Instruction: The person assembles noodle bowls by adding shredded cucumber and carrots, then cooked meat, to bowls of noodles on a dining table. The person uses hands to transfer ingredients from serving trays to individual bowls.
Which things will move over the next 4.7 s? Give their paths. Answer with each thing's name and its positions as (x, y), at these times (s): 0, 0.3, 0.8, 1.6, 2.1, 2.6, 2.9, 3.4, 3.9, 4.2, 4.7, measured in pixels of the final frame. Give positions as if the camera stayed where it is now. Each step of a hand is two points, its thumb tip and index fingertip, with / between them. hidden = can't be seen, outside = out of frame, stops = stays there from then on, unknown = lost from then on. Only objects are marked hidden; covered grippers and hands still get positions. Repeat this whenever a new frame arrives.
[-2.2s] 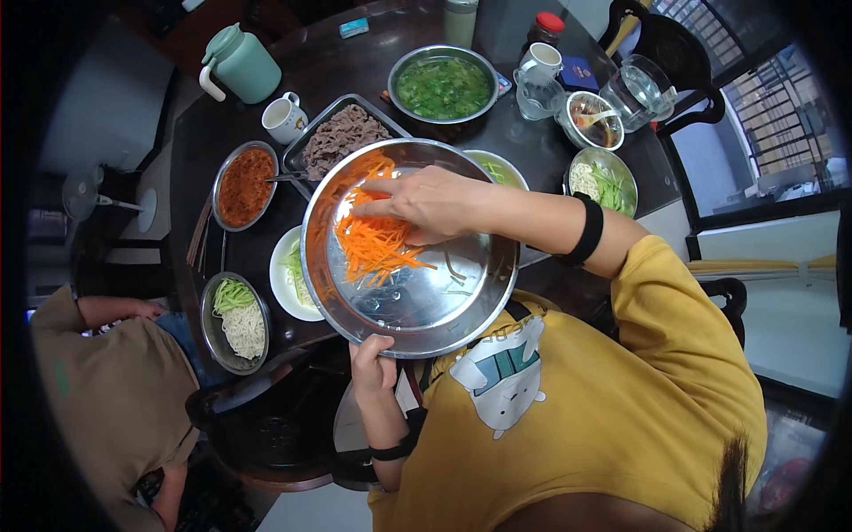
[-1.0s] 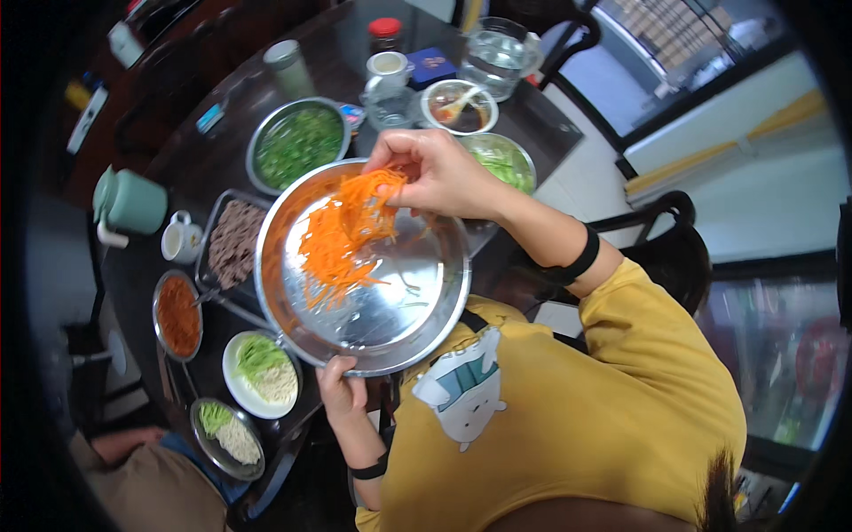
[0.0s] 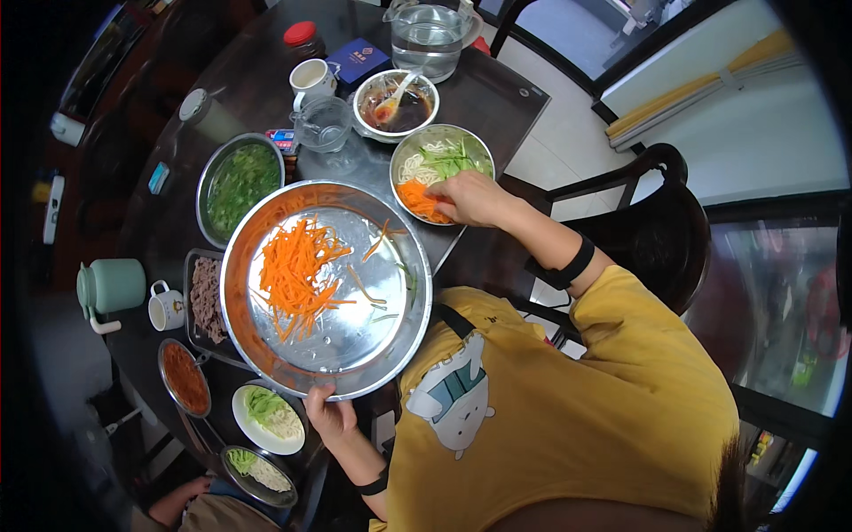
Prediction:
round steel basin: (326, 291) (328, 293) (327, 315) (297, 456) (306, 512) (300, 472) (304, 460) (316, 472) (327, 522) outside (307, 512)
shredded carrots: (300, 275) (302, 277) (285, 316) (264, 486) (297, 525) (287, 484) (286, 486) (301, 491) (231, 500) (273, 467) hidden
left hand: (325, 388)/(309, 356) (333, 392)/(314, 360) (348, 408)/(318, 374) (357, 504)/(332, 489) outside/(349, 531) (362, 512)/(338, 500) (364, 502)/(342, 488) (375, 507)/(353, 497) outside outside outside/(350, 527)
right hand: (445, 204)/(434, 192) (445, 184)/(437, 173) (331, 284)/(289, 270) (253, 454)/(245, 445) (289, 416)/(275, 411) (281, 484)/(251, 485) (300, 477)/(266, 488) (298, 483)/(288, 481) (239, 499)/(235, 494) (273, 461)/(262, 461) (271, 518)/(256, 521)

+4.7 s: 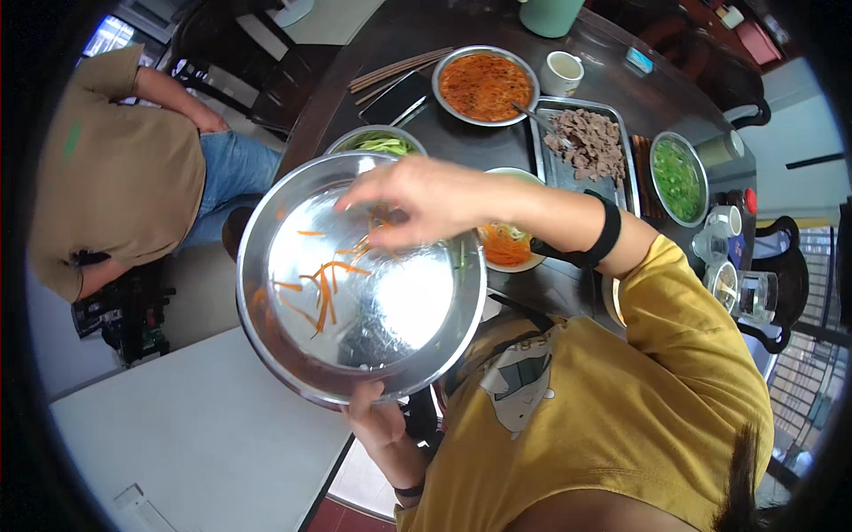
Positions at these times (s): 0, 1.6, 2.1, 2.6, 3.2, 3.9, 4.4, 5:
round steel basin: (361, 278) (386, 279) (416, 269) (391, 269) (447, 248) (389, 247) (395, 248) (374, 248)
left hand: (371, 386)/(355, 345) (376, 371)/(370, 338) (404, 360)/(392, 325) (395, 360)/(372, 326) (433, 339)/(419, 303) (396, 338)/(370, 304) (405, 338)/(378, 305) (395, 332)/(368, 301)
right hand: (379, 239)/(344, 202) (519, 243)/(512, 230) (490, 236)/(490, 214) (515, 228)/(505, 212) (422, 286)/(421, 274) (499, 255)/(500, 243) (488, 235)/(478, 219) (520, 251)/(517, 241)

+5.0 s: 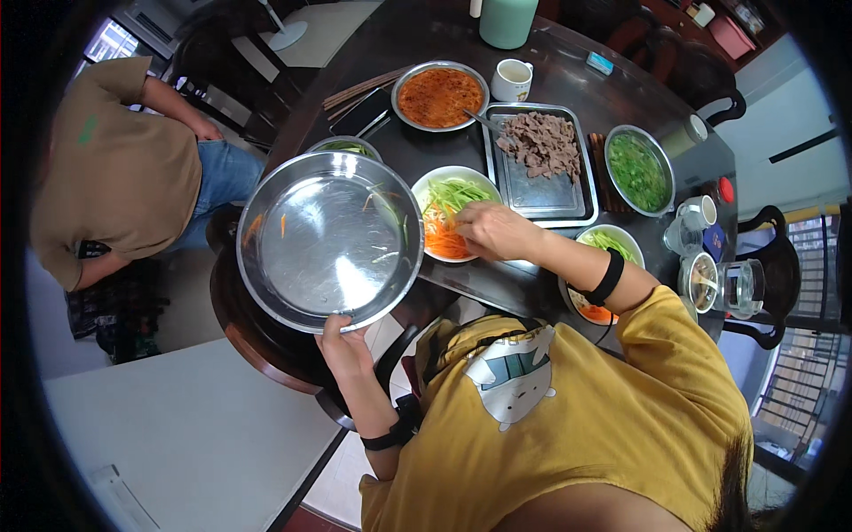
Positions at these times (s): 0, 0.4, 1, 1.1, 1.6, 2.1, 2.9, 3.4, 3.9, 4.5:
round steel basin: (330, 242) (351, 233) (347, 233) (353, 233) (362, 244) (328, 268) (511, 81) (587, 77) (585, 83) (597, 86)
left hand: (346, 319)/(326, 293) (360, 315)/(338, 286) (361, 312)/(341, 284) (367, 312)/(345, 284) (369, 327)/(344, 300) (323, 354)/(321, 325) (453, 134)/(449, 115) (567, 91)/(567, 90) (570, 95)/(570, 97) (610, 67)/(603, 76)
right hand: (465, 242)/(462, 233) (443, 262)/(432, 249) (432, 236)/(429, 225) (421, 251)/(418, 242) (412, 275)/(415, 261) (448, 229)/(449, 225) (575, 201)/(556, 200) (698, 285)/(686, 276) (707, 278)/(692, 271) (700, 261)/(687, 256)

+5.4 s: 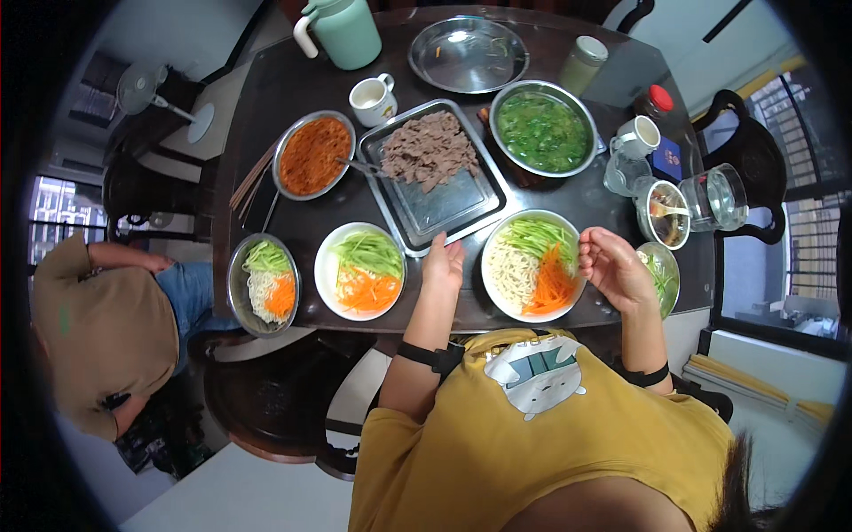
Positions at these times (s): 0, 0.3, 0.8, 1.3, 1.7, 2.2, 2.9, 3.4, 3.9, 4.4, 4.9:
rectangular steel tray: (434, 176) (435, 176) (440, 172) (452, 167) (494, 178) (467, 249) (342, 336) (264, 366) (214, 414) (216, 404) (214, 389)
cooked meat slices: (427, 149) (430, 148) (438, 145) (448, 138) (494, 146) (471, 203) (332, 290) (256, 323) (189, 394) (192, 385) (207, 356)
left hand: (441, 232)/(445, 236) (440, 229)/(445, 229) (437, 229)/(442, 223) (441, 240)/(446, 232) (457, 262)/(462, 251) (420, 351)/(417, 326) (354, 411)/(347, 386) (306, 422)/(295, 403) (272, 478)/(266, 464) (276, 469)/(273, 455) (274, 446)/(270, 431)
right hand: (597, 232)/(585, 239) (591, 241)/(581, 248) (589, 204)/(579, 210) (576, 220)/(567, 224) (600, 218)/(593, 215) (512, 268)/(482, 213) (351, 329)/(333, 309) (259, 313)/(252, 300) (235, 280)/(236, 271) (268, 282)/(259, 273) (227, 350)/(192, 328)

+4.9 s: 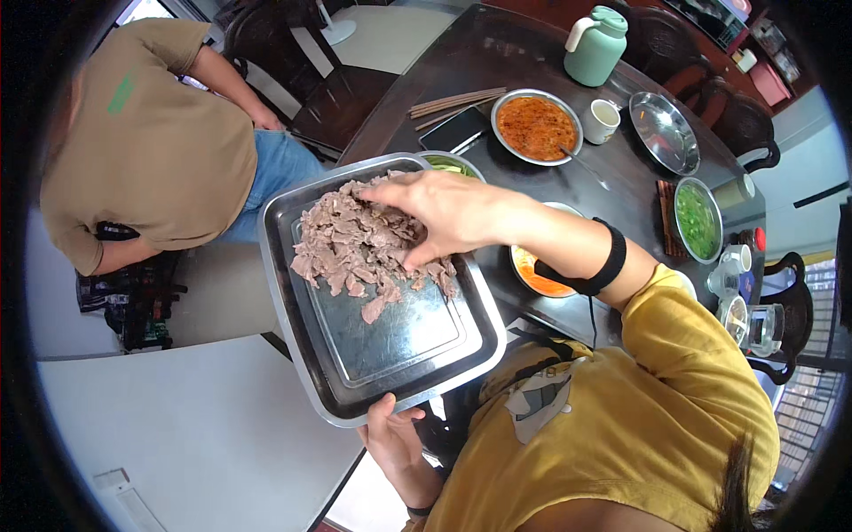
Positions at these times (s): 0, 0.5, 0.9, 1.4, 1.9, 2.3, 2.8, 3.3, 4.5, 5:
rectangular steel tray: (381, 290) (375, 285) (327, 286) (322, 292) (395, 280) (453, 304) (469, 321) (460, 321) (493, 312) (446, 314)
cooked meat slices: (366, 242) (351, 240) (313, 239) (304, 247) (388, 232) (466, 259) (475, 282) (448, 282) (546, 282) (440, 270)
left hand: (382, 396)/(372, 373) (369, 390)/(362, 367) (323, 389)/(322, 367) (319, 397)/(314, 376) (385, 399)/(376, 370) (439, 408)/(431, 387) (463, 410)/(452, 394) (462, 412)/(449, 395) (457, 410)/(448, 383) (427, 426)/(421, 398)
right hand: (412, 251)/(373, 195) (388, 236)/(368, 214) (378, 169)/(372, 152) (423, 195)/(415, 184) (463, 218)/(435, 180) (518, 281)/(494, 243) (509, 269)/(505, 260) (534, 255)/(524, 246) (575, 245)/(571, 234) (562, 256)/(557, 230)

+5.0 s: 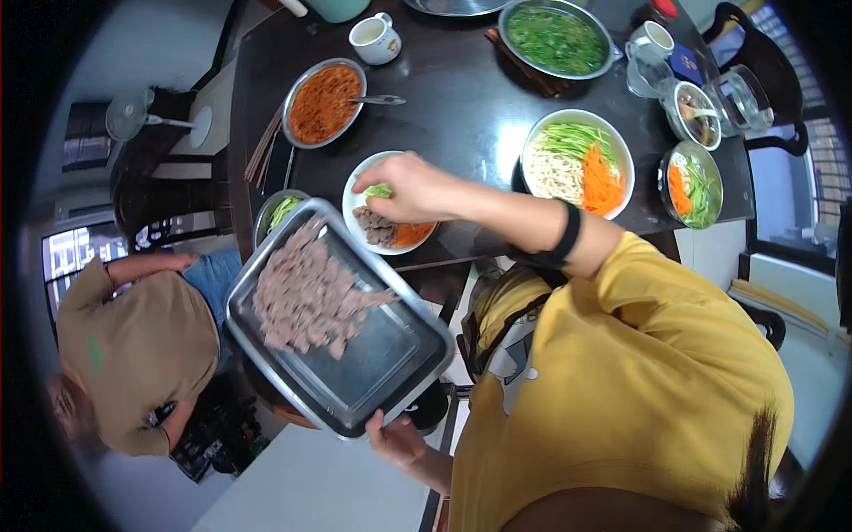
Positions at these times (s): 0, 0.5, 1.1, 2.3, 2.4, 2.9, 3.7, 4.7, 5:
rectangular steel tray: (338, 319) (439, 233) (441, 235) (514, 169) (543, 159) (617, 162) (632, 169) (584, 153) (585, 148)
cooked meat slices: (309, 293) (452, 189) (489, 188) (542, 132) (575, 124) (629, 127) (664, 140) (610, 154) (611, 148)
left hand: (373, 413)/(364, 392) (420, 343)/(419, 333) (413, 338)/(405, 317) (456, 249)/(458, 238) (475, 231)/(479, 226) (561, 203)/(557, 179) (581, 212)/(580, 191) (533, 209)/(534, 205) (533, 204)/(537, 208)
right hand: (375, 213)/(360, 192) (477, 203)/(444, 165) (535, 180)/(529, 153) (600, 173)/(601, 111) (615, 171)/(621, 114) (677, 163)/(682, 153) (656, 162)/(671, 104) (696, 171)/(698, 153) (687, 177)/(687, 165)

